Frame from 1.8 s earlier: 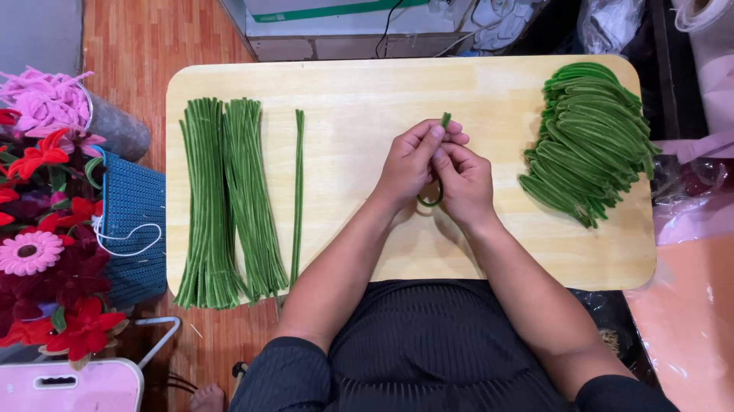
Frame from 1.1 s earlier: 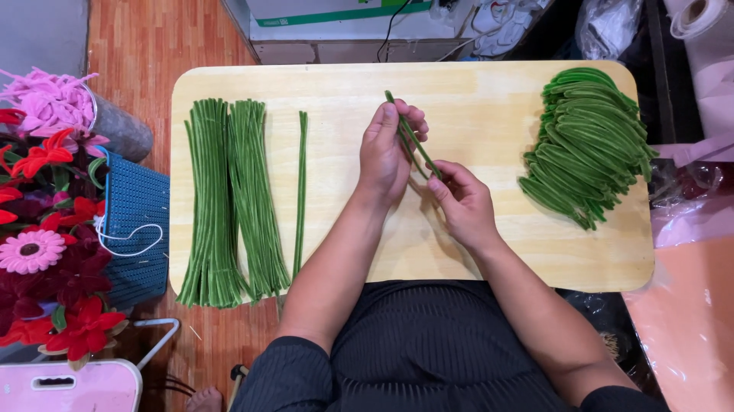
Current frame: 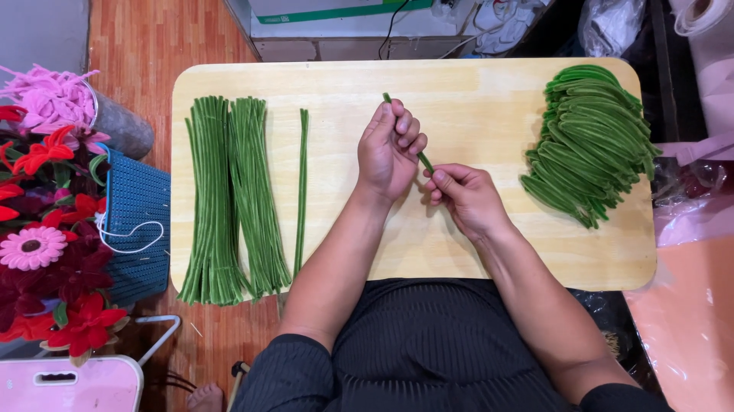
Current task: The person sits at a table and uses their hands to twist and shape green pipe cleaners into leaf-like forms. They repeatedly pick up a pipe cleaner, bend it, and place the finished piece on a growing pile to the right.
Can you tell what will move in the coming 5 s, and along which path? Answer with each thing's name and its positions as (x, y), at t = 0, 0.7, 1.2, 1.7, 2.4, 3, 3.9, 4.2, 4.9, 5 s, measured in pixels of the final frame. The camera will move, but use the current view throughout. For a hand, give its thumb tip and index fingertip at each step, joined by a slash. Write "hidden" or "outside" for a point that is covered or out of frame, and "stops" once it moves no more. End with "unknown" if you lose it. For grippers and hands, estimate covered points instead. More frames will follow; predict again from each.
green pipe cleaner: (420, 154) (431, 101) (437, 136) (435, 144) (433, 144) (424, 137) (412, 130) (410, 129) (429, 135) (419, 140)
green pipe cleaner: (303, 193) (303, 193) (303, 193) (301, 214) (301, 222) (361, 115) (462, 188) (455, 191) (451, 144) (449, 152)
left hand: (388, 103)/(398, 111) (441, 122)/(441, 115) (435, 117)/(432, 108) (437, 122)/(437, 114) (437, 122)/(436, 115) (424, 117)/(422, 106) (410, 112)/(405, 104) (408, 112)/(405, 104) (433, 135)/(434, 112) (418, 116)/(434, 106)
right hand: (434, 171)/(428, 169) (369, 156)/(364, 153) (310, 194)/(305, 201) (308, 203)/(306, 207) (306, 202)/(303, 207) (324, 146)/(306, 136) (468, 196)/(455, 187) (463, 200)/(450, 193) (453, 172)/(463, 141) (461, 186)/(459, 166)

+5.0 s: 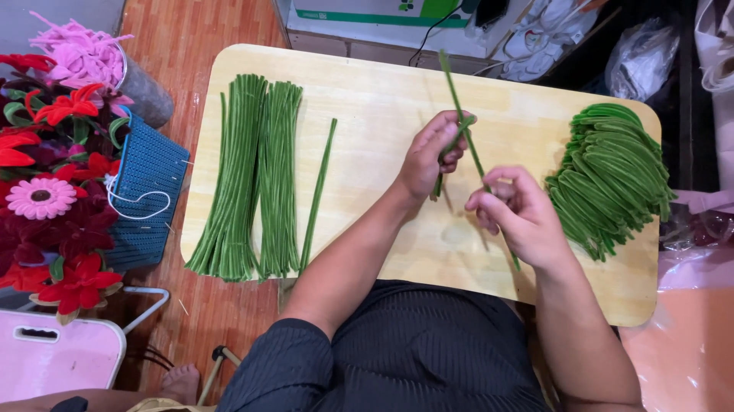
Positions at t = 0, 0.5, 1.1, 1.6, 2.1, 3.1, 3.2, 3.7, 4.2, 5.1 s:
green pipe cleaner: (450, 149) (442, 178) (484, 176) (481, 170) (476, 166) (458, 205) (463, 210) (492, 214) (467, 208) (483, 204)
green pipe cleaner: (478, 164) (498, 173) (509, 195) (522, 144) (559, 134) (516, 180) (516, 193) (543, 189) (548, 185) (538, 175)
left hand: (452, 125)/(469, 118) (465, 130)/(478, 139) (502, 173)/(506, 180) (504, 170)/(518, 156) (493, 158)/(504, 149) (501, 182)/(509, 181) (502, 198)/(508, 196) (515, 194)/(526, 184) (518, 187)/(519, 180) (506, 176)/(513, 167)
right hand: (485, 198)/(486, 179) (605, 197)/(567, 180) (492, 116)/(480, 107) (570, 86)/(548, 83) (665, 94)/(648, 83) (529, 186)/(519, 175) (524, 199)/(517, 192) (531, 192)/(520, 188) (523, 185)/(517, 183) (524, 172)/(523, 175)

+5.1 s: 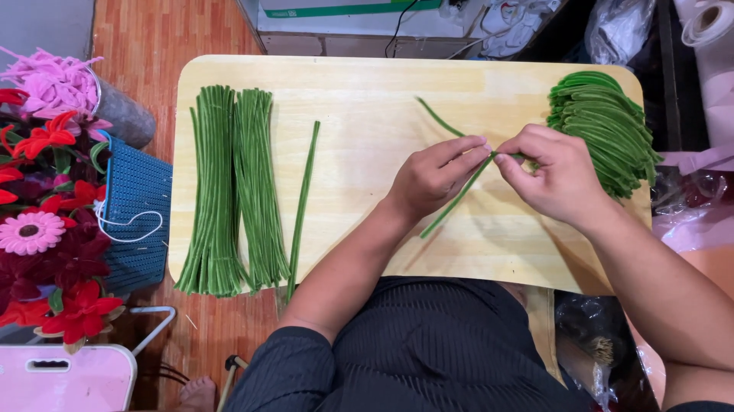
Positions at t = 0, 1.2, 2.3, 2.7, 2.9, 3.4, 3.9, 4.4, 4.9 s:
green pipe cleaner: (461, 192) (473, 111) (483, 176) (492, 171) (486, 174) (484, 168) (471, 150) (470, 162) (461, 146)
green pipe cleaner: (513, 157) (480, 139) (476, 162) (487, 162) (474, 170) (460, 176) (456, 170) (461, 164) (456, 148)
left hand: (481, 161)/(486, 151) (467, 139)/(470, 136) (461, 140)/(462, 143) (458, 132)/(463, 123) (470, 144)/(469, 129) (463, 143)/(464, 144) (451, 131)/(457, 130) (452, 126)/(456, 121) (443, 120)/(450, 116)
right hand: (499, 154)/(499, 158) (476, 138)/(482, 140) (475, 153)/(478, 147) (486, 140)/(481, 134) (482, 143)/(477, 136) (479, 158)/(472, 152) (484, 155)/(470, 153) (471, 161)/(461, 167) (474, 163)/(467, 175)

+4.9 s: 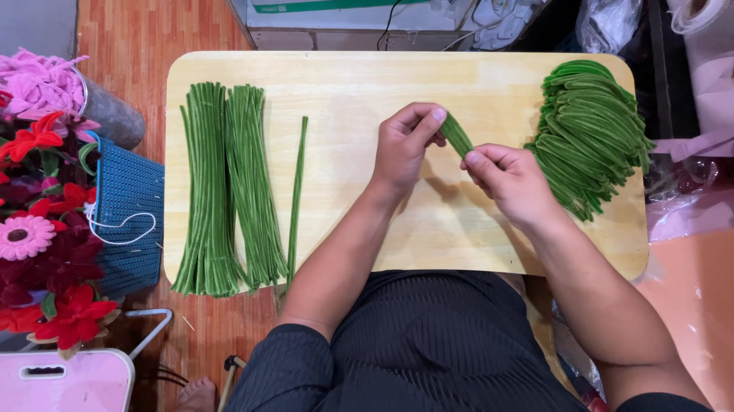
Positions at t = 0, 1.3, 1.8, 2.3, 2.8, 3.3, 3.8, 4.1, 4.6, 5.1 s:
green pipe cleaner: (458, 137) (461, 150) (462, 142) (465, 110) (455, 109) (478, 149) (478, 151) (478, 151) (477, 152) (478, 141)
green pipe cleaner: (453, 140) (458, 152) (459, 144) (462, 112) (453, 111) (478, 150) (481, 152) (478, 151) (481, 153) (483, 143)
left hand: (439, 111)/(446, 107) (434, 113)/(443, 106) (434, 107)/(417, 86) (486, 179)/(507, 121) (471, 170)/(490, 101) (473, 146)/(481, 129) (470, 149)/(461, 154) (475, 155)/(467, 157) (468, 154)/(468, 156) (472, 140)/(467, 147)
right hand: (471, 154)/(464, 166) (485, 175)/(477, 193) (488, 166)/(478, 182) (493, 140)/(489, 164) (486, 133)/(497, 127) (478, 150)/(478, 148) (489, 157)/(497, 138) (483, 152)/(480, 150) (506, 142)/(504, 151) (481, 149)/(478, 152)

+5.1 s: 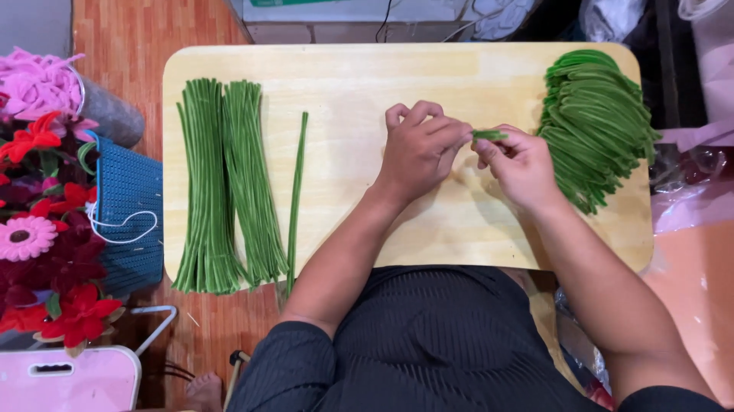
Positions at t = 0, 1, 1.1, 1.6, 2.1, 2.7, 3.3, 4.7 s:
green pipe cleaner: (475, 134) (465, 129) (465, 139) (460, 117) (464, 140) (462, 140) (468, 154) (441, 129)
green pipe cleaner: (481, 135) (470, 129) (466, 140) (464, 114) (464, 140) (462, 140) (468, 154) (441, 131)
left hand: (469, 133)/(464, 141) (458, 127)/(455, 134) (463, 138)/(461, 144) (450, 123)/(460, 127) (462, 144)/(462, 148) (460, 140)/(459, 144) (465, 154)/(461, 162) (441, 112)/(434, 98)
right hand: (478, 141)/(475, 145) (479, 140)/(481, 145) (479, 141)/(482, 146) (463, 126)/(462, 126) (472, 138)/(473, 143) (469, 142)/(464, 141) (476, 155)/(480, 161) (457, 159)/(450, 169)

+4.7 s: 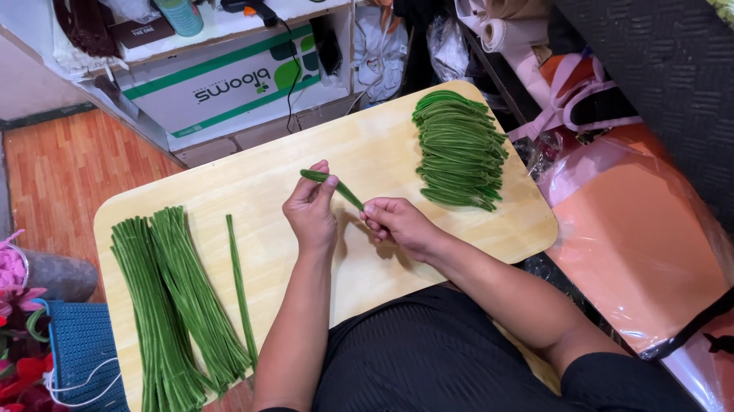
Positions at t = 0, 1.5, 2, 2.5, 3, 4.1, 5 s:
green pipe cleaner: (342, 190) (350, 183) (355, 193) (356, 195) (348, 186) (357, 197) (444, 205)
green pipe cleaner: (342, 191) (349, 184) (354, 194) (355, 196) (347, 187) (356, 198) (444, 206)
left hand: (336, 177)/(327, 169) (362, 189)/(362, 181) (367, 193)/(353, 176) (365, 194)/(359, 187) (351, 184)/(345, 174) (349, 180)/(341, 168) (353, 178)/(355, 180)
right hand: (364, 208)/(361, 218) (370, 200)/(366, 207) (369, 199)/(364, 200) (362, 203)/(364, 203) (364, 210)/(361, 209) (380, 212)/(383, 216) (467, 218)/(470, 212)

